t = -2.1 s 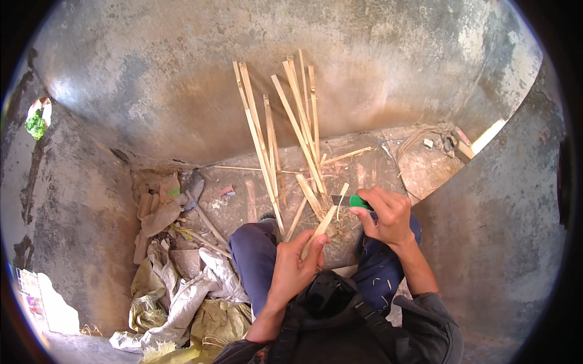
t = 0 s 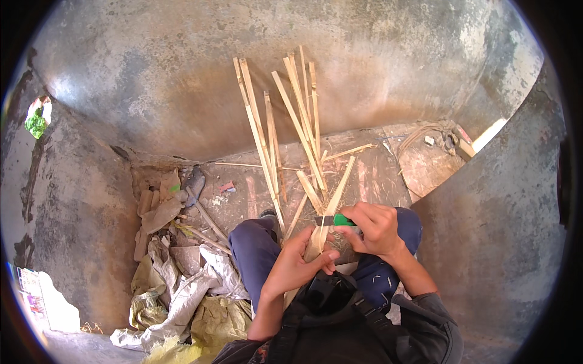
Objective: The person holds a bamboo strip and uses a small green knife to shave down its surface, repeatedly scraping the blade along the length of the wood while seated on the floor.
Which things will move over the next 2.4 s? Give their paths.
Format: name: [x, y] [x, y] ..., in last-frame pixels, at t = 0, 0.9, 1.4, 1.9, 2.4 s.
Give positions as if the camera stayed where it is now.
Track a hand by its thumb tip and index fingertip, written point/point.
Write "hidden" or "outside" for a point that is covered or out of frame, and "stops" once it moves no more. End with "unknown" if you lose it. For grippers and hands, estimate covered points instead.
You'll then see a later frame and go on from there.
small green knife: [341, 220] [340, 224] [336, 226] [379, 163] [330, 229]
left hand: [336, 252]/[331, 236] [322, 247]/[327, 247] [322, 248]/[325, 249] [322, 257]/[324, 260] [320, 249]/[320, 247]
right hand: [335, 227]/[343, 214] [338, 231]/[344, 218] [334, 234]/[342, 219] [370, 173]/[378, 163] [329, 236]/[335, 223]

